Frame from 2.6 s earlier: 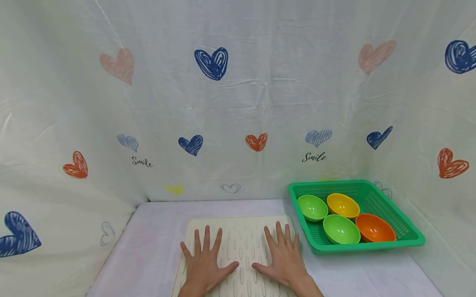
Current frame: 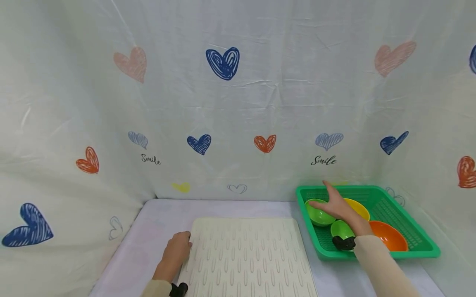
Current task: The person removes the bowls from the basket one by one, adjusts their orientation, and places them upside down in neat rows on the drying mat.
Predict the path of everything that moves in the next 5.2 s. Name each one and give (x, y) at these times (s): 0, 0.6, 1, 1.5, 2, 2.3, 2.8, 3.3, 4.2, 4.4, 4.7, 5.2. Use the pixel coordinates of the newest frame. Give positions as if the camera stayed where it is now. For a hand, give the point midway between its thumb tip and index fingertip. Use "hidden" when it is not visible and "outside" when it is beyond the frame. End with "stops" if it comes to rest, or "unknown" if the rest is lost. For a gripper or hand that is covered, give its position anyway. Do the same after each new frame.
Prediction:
small green plastic bowl: (319, 213) (319, 213) (317, 212) (316, 210) (317, 207) (317, 204) (314, 202) (303, 204) (270, 229) (266, 232) (262, 235) (257, 236)
left hand: (185, 244) (186, 244) (187, 244) (186, 244) (186, 244) (185, 244) (186, 246) (186, 246) (186, 245) (186, 245) (186, 245) (198, 226)
right hand: (317, 192) (316, 203) (316, 208) (317, 212) (318, 209) (319, 205) (314, 203) (302, 205) (267, 230) (263, 234) (259, 237) (254, 238)

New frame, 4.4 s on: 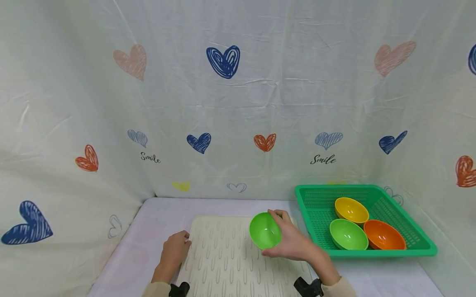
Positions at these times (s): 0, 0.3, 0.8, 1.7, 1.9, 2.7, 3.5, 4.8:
small green plastic bowl: (266, 231) (262, 233) (257, 234) (250, 236) (250, 236) (251, 237) (251, 232) (252, 242)
left hand: (185, 243) (185, 243) (198, 225) (237, 235) (239, 237) (241, 237) (243, 237) (248, 259)
right hand: (263, 233) (259, 235) (253, 237) (247, 238) (247, 238) (247, 239) (259, 224) (253, 241)

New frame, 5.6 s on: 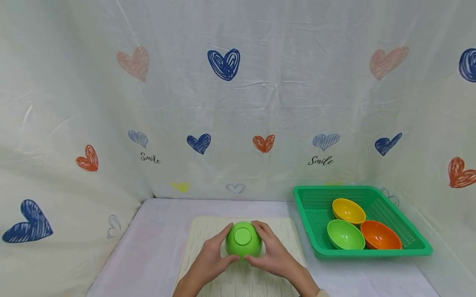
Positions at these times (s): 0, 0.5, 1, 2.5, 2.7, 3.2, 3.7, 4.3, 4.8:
small green plastic bowl: (244, 241) (228, 243) (214, 238) (208, 236) stops
left hand: (234, 244) (219, 244) (205, 239) (180, 236) (179, 241) (181, 249) stops
right hand: (244, 242) (228, 243) (215, 238) (209, 235) unknown

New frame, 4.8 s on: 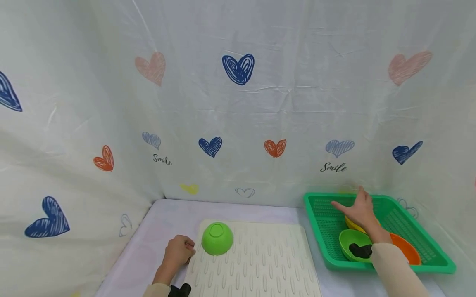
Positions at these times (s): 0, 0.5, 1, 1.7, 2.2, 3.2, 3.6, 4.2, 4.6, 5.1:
yellow plastic bowl: (358, 221) (358, 221) (358, 218) (350, 210) (334, 210) (301, 227) (283, 238) (272, 246) (268, 250) (263, 255)
left hand: (190, 253) (190, 253) (190, 253) (191, 254) (191, 254) (191, 252) (190, 252) (191, 252) (200, 245) (226, 247)
right hand: (349, 195) (362, 210) (358, 221) (351, 209) (333, 211) (298, 227) (279, 239) (266, 248) (262, 252) (256, 258)

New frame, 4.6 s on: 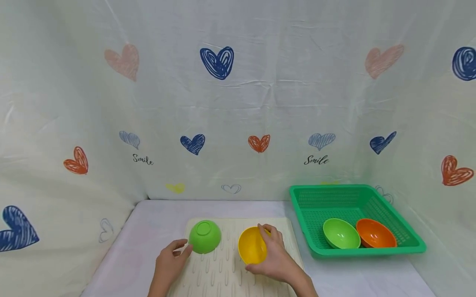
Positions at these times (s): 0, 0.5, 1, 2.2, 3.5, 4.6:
yellow plastic bowl: (254, 246) (249, 252) (247, 254) (233, 238) (246, 251) (245, 247)
left hand: (186, 245) (213, 245) (234, 255) (227, 242) (246, 265) (236, 249)
right hand: (250, 248) (243, 254) (242, 256) (254, 236) (246, 252) (247, 247)

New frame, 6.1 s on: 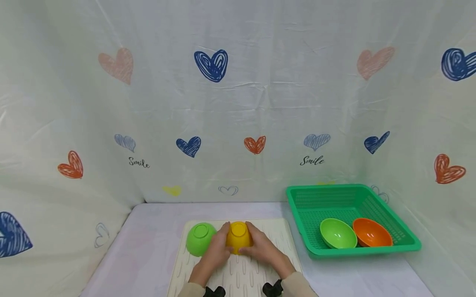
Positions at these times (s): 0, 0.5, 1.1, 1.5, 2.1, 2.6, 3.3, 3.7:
left hand: (228, 237) (204, 225) (171, 243) (171, 252) (172, 259) stops
right hand: (238, 238) (238, 239) (238, 239) (237, 239) (239, 228) (269, 194) (326, 198) (330, 213)

